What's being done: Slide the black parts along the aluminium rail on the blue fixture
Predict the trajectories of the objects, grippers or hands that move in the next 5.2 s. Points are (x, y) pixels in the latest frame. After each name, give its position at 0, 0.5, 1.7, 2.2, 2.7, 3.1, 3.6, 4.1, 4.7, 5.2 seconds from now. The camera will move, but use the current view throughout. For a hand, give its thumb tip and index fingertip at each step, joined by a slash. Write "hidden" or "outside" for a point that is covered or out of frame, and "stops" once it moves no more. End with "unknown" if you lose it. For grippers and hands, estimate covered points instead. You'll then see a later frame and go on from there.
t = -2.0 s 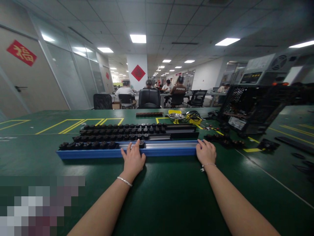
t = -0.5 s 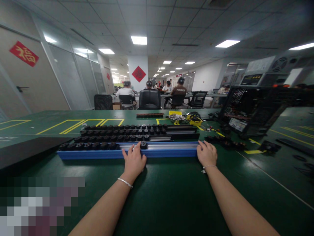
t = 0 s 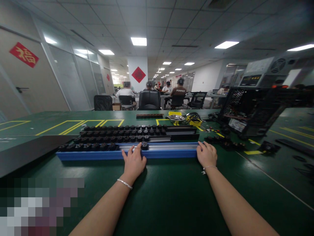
small black plastic part: (145, 146) (146, 146) (149, 146) (150, 146) stops
left hand: (143, 156)/(141, 143) (143, 156)/(142, 143) (142, 160)/(145, 148) (145, 160)/(147, 146) (145, 160)/(147, 147) (146, 160)/(148, 147) (146, 160)/(147, 149) stops
right hand: (199, 146)/(198, 143) (199, 146)/(198, 143) (197, 145)/(195, 141) (159, 158)/(155, 148) (160, 161)/(154, 150) (162, 160)/(154, 150) stops

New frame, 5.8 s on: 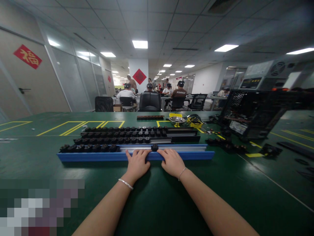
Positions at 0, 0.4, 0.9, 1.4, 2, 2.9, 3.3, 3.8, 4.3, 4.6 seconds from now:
small black plastic part: (155, 147) (155, 148) (156, 148) (156, 148) (158, 147) (159, 148) (160, 148) stops
right hand: (164, 161)/(157, 152) (163, 160)/(158, 151) (164, 159)/(158, 151) (165, 158)/(159, 152) (166, 157)/(160, 151) (167, 157)/(162, 152) (168, 157)/(163, 152) stops

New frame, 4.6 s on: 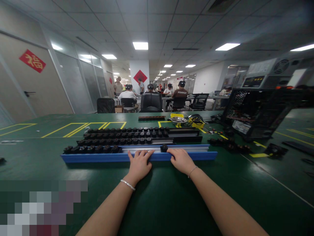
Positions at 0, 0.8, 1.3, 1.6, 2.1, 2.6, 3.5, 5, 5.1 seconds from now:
small black plastic part: (164, 148) (165, 148) (166, 148) (166, 148) (167, 148) (168, 148) (169, 148) (173, 148) (173, 148)
right hand: (172, 157)/(167, 153) (174, 156)/(168, 153) (175, 156)/(168, 153) (175, 156)/(169, 152) (176, 156)/(170, 153) (177, 156)/(170, 153) (178, 154)/(171, 152) (181, 156)/(175, 153) (181, 156)/(176, 153)

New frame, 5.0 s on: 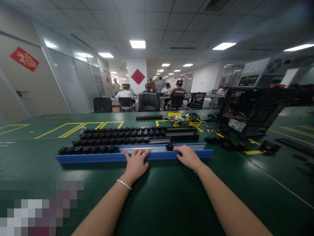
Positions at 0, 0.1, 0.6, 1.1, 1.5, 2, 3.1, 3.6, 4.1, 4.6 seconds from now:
small black plastic part: (170, 147) (170, 147) (171, 147) (172, 146) (173, 147) (174, 147) (175, 147) stops
right hand: (178, 155)/(173, 152) (178, 155)/(173, 152) (178, 155)/(174, 152) (178, 155)/(175, 152) (178, 154)/(176, 152) (179, 154)/(177, 152) (180, 154)/(179, 152) stops

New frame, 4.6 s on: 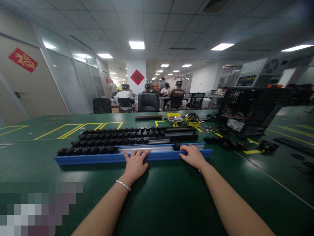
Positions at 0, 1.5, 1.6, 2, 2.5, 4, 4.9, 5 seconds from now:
small black plastic part: (176, 147) (180, 146) (181, 146) (183, 146) (184, 146) (186, 146) stops
right hand: (180, 154)/(180, 153) (178, 146)/(179, 144) (178, 146)/(179, 144) (179, 146)/(180, 144) (180, 146)/(180, 144) (183, 146)/(183, 145) stops

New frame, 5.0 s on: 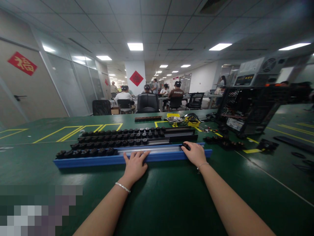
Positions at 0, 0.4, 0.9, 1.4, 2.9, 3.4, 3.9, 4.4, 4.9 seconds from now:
small black plastic part: (186, 146) (187, 147) (187, 146) (188, 146) (191, 146) (191, 146) (192, 145) stops
right hand: (183, 146)/(183, 145) (183, 146)/(184, 144) (182, 145)/(184, 145) (184, 145)/(185, 145) (187, 146)/(188, 143) (188, 146)/(189, 142) (190, 146)/(191, 141) stops

